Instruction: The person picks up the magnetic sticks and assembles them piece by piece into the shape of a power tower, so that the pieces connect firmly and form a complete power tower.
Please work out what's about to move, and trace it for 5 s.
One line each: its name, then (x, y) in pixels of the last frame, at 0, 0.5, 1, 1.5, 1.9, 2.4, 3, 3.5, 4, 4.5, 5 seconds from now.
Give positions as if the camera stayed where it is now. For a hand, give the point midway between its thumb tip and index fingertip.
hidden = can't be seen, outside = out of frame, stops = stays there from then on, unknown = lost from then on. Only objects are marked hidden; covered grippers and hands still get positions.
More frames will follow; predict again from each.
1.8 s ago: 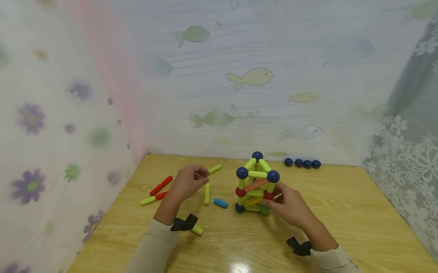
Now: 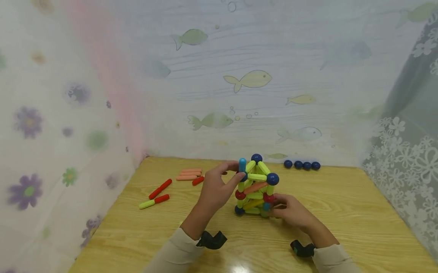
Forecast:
short blue stick: (242, 165) (243, 166) (242, 166) (242, 165) (243, 166) (245, 161) (249, 159) stops
dark blue ball: (287, 164) (287, 164) (282, 171) (251, 151) (244, 154) (246, 149) stops
short lime stick: (146, 204) (146, 204) (146, 204) (146, 204) (146, 204) (146, 204) (146, 204) (146, 204) (155, 205) (164, 207) (172, 208)
short red stick: (162, 199) (162, 199) (162, 199) (162, 199) (162, 199) (162, 199) (162, 199) (162, 199) (165, 197) (168, 196) (172, 192)
long lime stick: (186, 229) (186, 229) (186, 229) (186, 229) (186, 229) (186, 229) (188, 228) (191, 227) (200, 222) stops
left hand: (242, 169) (244, 170) (243, 170) (243, 170) (243, 170) (202, 203) (187, 223) (190, 226) (175, 199) (167, 197) (172, 194)
right hand: (265, 203) (283, 164) (277, 168) (250, 149) (247, 153) (257, 162) (269, 168) stops

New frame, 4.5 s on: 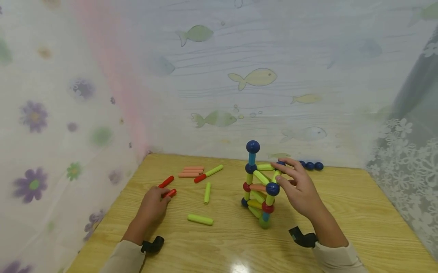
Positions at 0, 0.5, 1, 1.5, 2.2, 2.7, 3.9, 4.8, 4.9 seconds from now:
dark blue ball: (302, 164) (302, 164) (302, 164) (302, 164) (302, 164) (302, 164) (300, 174) (278, 167) (279, 168)
short lime stick: (167, 203) (174, 205) (179, 197) (211, 197) (266, 172) (278, 177) (276, 179) stops
short red stick: (170, 193) (175, 189) (187, 193) stops
left hand: (169, 194) (174, 191) (176, 187) (215, 186) (268, 173) (280, 176) (277, 186) stops

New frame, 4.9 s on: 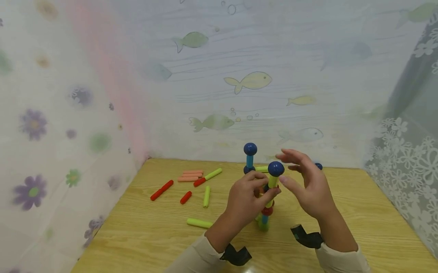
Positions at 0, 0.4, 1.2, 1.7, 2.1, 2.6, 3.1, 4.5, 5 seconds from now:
magnetic stick tower: (265, 196) (266, 192) (250, 191) stops
short blue stick: (250, 161) (254, 153) (267, 158) stops
dark blue ball: (250, 149) (254, 142) (268, 145) stops
dark blue ball: (276, 169) (262, 164) (237, 150) stops
dark blue ball: (309, 167) (309, 167) (309, 167) (309, 167) (309, 167) (309, 167) (305, 176) (264, 169) (269, 167)
short lime stick: (273, 181) (261, 177) (238, 163) stops
short red stick: (186, 197) (186, 197) (186, 194) (246, 174) (266, 182) (262, 180) (262, 180) (262, 183) (266, 180)
left hand: (274, 190) (259, 182) (188, 194) (246, 176) (266, 184) (263, 183) (263, 183) (255, 184) (204, 197)
right hand: (279, 165) (276, 176) (258, 194) (260, 194) (282, 184) (303, 173) (307, 178) (260, 178) (258, 186)

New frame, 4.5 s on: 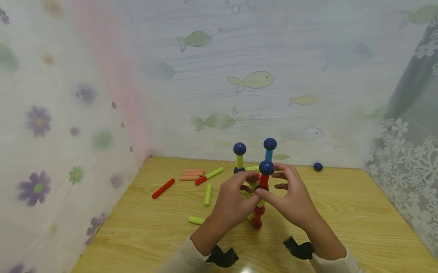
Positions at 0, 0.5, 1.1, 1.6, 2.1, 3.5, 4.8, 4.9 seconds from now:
short blue stick: (269, 155) (267, 154) (260, 152) (260, 152) (260, 152) (260, 152) (276, 169) (276, 169)
dark blue ball: (270, 144) (269, 142) (260, 140) (260, 140) (260, 140) (260, 140) (279, 156) (279, 156)
dark blue ball: (240, 149) (240, 150) (244, 156) (243, 156) (243, 156) (243, 156) (259, 138) (259, 138)
dark blue ball: (266, 168) (271, 166) (281, 161) (280, 161) (280, 161) (280, 161) (243, 157) (243, 157)
short lime stick: (240, 162) (240, 162) (244, 169) (243, 168) (243, 168) (243, 168) (257, 150) (256, 150)
short red stick: (264, 181) (268, 179) (277, 174) (277, 174) (277, 174) (277, 174) (242, 170) (242, 170)
long lime stick: (208, 195) (208, 195) (215, 198) (225, 182) (257, 173) (261, 170) (251, 159) (252, 160)
long lime stick: (197, 221) (197, 221) (197, 221) (197, 221) (197, 221) (197, 221) (204, 220) (208, 216)
left hand: (258, 183) (205, 196) (209, 200) (221, 189) (250, 177) (247, 182) (204, 221) (207, 216)
right hand: (262, 177) (260, 185) (268, 183) (268, 183) (268, 183) (268, 184) (271, 181) (271, 181)

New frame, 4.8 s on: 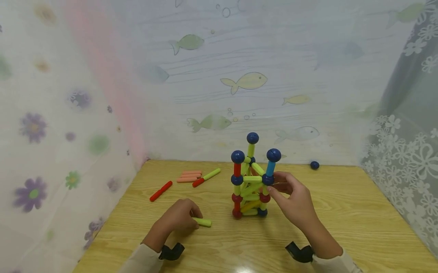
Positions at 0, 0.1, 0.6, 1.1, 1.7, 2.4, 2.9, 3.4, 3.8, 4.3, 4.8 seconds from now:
short blue stick: (271, 168) (271, 169) (271, 169) (267, 171) (265, 170) (252, 175) (240, 169) stops
dark blue ball: (274, 155) (273, 156) (273, 156) (271, 157) (268, 157) (254, 160) (241, 157) stops
dark blue ball: (253, 138) (253, 138) (253, 138) (253, 139) (252, 138) (267, 143) (275, 155) stops
dark blue ball: (237, 157) (238, 157) (238, 157) (233, 156) (233, 155) (234, 144) (250, 138) stops
short lime stick: (251, 150) (251, 151) (251, 150) (251, 151) (251, 150) (264, 155) (271, 167) stops
short red stick: (237, 170) (237, 170) (237, 168) (233, 164) (233, 163) (234, 156) (249, 150) stops
long lime stick: (246, 159) (246, 160) (247, 159) (244, 159) (244, 159) (244, 151) (258, 157) stops
long lime stick: (201, 221) (204, 217) (244, 178) (250, 168) (251, 165) (243, 173) (244, 168) (246, 162) stops
left hand: (201, 222) (205, 217) (243, 181) (248, 171) (247, 168) (246, 180) (240, 178) (177, 176) (163, 187) (193, 181) (205, 180)
right hand: (267, 180) (267, 181) (266, 181) (263, 183) (265, 178) (254, 190) (272, 179) (269, 181) stops

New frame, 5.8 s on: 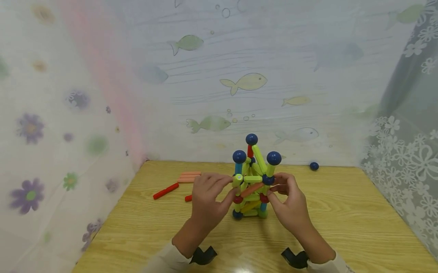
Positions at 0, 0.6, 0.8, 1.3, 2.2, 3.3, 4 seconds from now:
long lime stick: (237, 181) (255, 171) (255, 169) (253, 169) (247, 168) stops
left hand: (234, 183) (247, 174) (247, 172) (243, 175) (197, 179) (169, 189) (166, 187)
right hand: (270, 183) (266, 181) (266, 181) (265, 182) (254, 204) stops

